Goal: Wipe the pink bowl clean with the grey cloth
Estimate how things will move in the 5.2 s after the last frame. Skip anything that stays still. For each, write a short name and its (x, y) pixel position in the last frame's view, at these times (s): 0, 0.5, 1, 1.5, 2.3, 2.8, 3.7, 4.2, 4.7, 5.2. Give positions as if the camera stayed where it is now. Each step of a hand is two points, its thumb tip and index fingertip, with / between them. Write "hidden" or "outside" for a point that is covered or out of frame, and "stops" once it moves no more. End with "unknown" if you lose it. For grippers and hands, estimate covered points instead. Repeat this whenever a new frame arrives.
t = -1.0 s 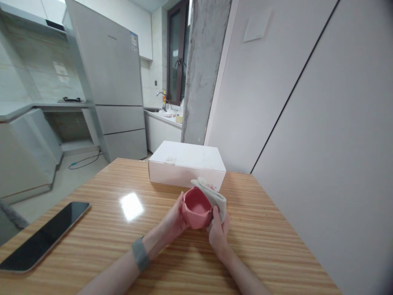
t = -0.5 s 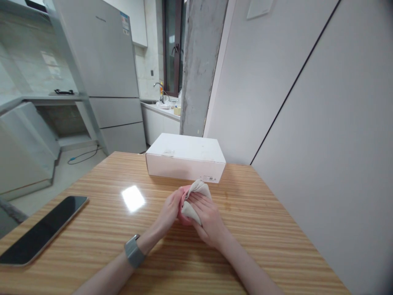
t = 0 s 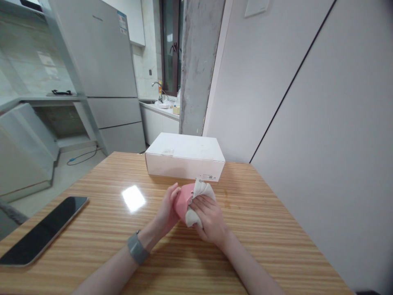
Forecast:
pink bowl: (184, 202) (187, 204) (189, 202) (187, 206) (183, 210) (194, 200) (189, 210) (186, 216) (193, 206) (190, 207)
grey cloth: (200, 200) (202, 201) (205, 200) (202, 202) (197, 207) (209, 199) (204, 203) (201, 208) (208, 202) (204, 208)
left hand: (182, 185)/(192, 191) (189, 190)/(194, 196) (186, 188)/(200, 191) (187, 192)/(195, 193) (188, 188)/(197, 194) (192, 194)/(194, 193) unknown
right hand: (191, 222)/(185, 204) (194, 223)/(187, 209) (194, 223)/(187, 208) (195, 221)/(188, 212) (187, 234)/(183, 219) (200, 214)/(194, 210) (197, 219)/(190, 214) (194, 229)/(187, 220) (201, 220)/(194, 213) (198, 231)/(189, 218)

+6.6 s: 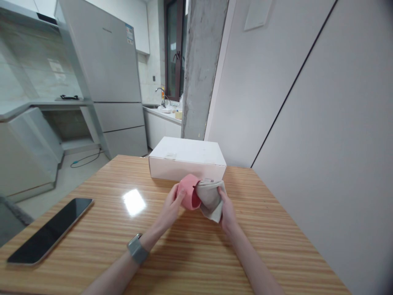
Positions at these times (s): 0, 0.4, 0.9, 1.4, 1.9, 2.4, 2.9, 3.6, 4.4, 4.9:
pink bowl: (189, 193) (195, 205) (195, 206) (201, 204) (198, 197) (199, 209) (197, 194) (197, 197) (199, 205) (203, 204)
grey cloth: (211, 199) (216, 190) (210, 192) (216, 192) (213, 195) (212, 190) (213, 197) (214, 196) (215, 190) (220, 191)
left hand: (186, 188)/(188, 185) (182, 185)/(196, 192) (186, 188)/(195, 191) (188, 189)/(200, 197) (193, 195)/(200, 193) (190, 194)/(198, 200) (192, 192)/(197, 192) (189, 191)/(196, 190) (188, 193)/(195, 198) (189, 193)/(198, 199)
right hand: (218, 188)/(214, 187) (222, 186)/(214, 183) (211, 190)/(204, 187) (219, 188)/(211, 184) (215, 198)/(212, 190) (216, 188)/(210, 184) (214, 196)/(212, 188) (216, 194)/(212, 186) (218, 189)/(209, 185) (224, 189)/(214, 186)

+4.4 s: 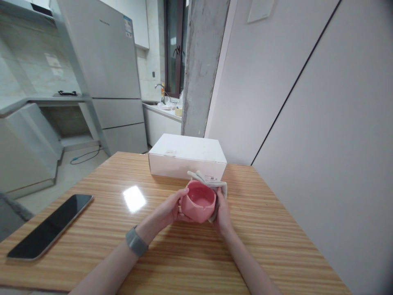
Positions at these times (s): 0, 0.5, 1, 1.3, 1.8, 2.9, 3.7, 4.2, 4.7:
pink bowl: (198, 202) (203, 201) (197, 200) (196, 192) (200, 205) (200, 205) (205, 203) (200, 197) (201, 207)
right hand: (218, 186)/(209, 182) (224, 187)/(214, 183) (217, 191)/(211, 184) (214, 194)/(212, 184) (219, 188)/(211, 183) (218, 187)/(210, 183) (222, 187)/(215, 184) unknown

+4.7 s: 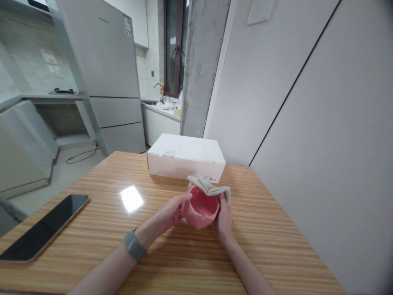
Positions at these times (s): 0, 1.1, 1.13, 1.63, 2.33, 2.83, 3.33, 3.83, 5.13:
pink bowl: (201, 207) (198, 193) (198, 193) (198, 196) (202, 212) (195, 195) (187, 187) (194, 196) (256, 201)
grey cloth: (214, 190) (205, 218) (204, 218) (202, 221) (219, 198) (208, 205) (193, 218) (212, 211) (268, 246)
left hand: (191, 195)/(199, 198) (200, 213)/(190, 176) (201, 214)/(190, 176) (202, 216)/(192, 178) (205, 226)/(205, 200) (189, 191)/(197, 192) (194, 199)/(176, 174) (198, 211)/(187, 180) (264, 218)/(253, 189)
right hand: (220, 190)/(212, 188) (211, 189)/(197, 189) (211, 189)/(198, 189) (206, 191)/(193, 193) (224, 191)/(213, 187) (212, 190)/(201, 186) (200, 195)/(186, 194) (222, 194)/(209, 191) (286, 241)/(275, 228)

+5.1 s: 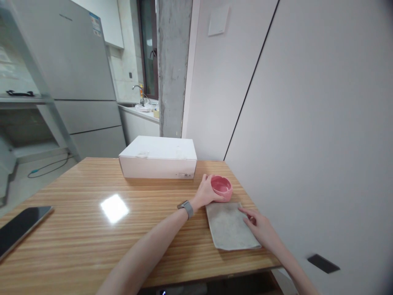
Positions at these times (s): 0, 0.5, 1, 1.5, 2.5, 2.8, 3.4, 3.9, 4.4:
left hand: (227, 201)/(220, 179) (228, 201)/(215, 175) (163, 222)/(164, 224) (152, 234)/(150, 244) stops
right hand: (245, 218)/(238, 210) (247, 214)/(242, 206) (176, 223)/(175, 228) (166, 236)/(165, 246) stops

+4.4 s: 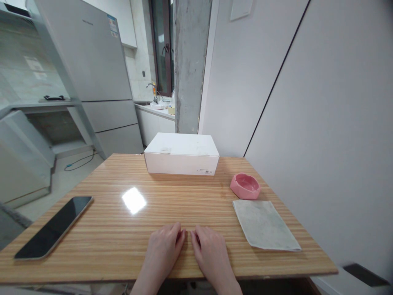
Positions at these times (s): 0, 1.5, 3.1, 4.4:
pink bowl: (245, 187) (248, 186) (146, 177) (144, 181)
grey cloth: (264, 225) (264, 225) (258, 224) (118, 238)
left hand: (181, 229)/(180, 237) (265, 200)/(244, 171) (155, 180)/(135, 166) (114, 214)/(104, 224)
right hand: (195, 232)/(194, 242) (197, 243)/(192, 242) (267, 209)/(271, 209) (235, 230)/(232, 231)

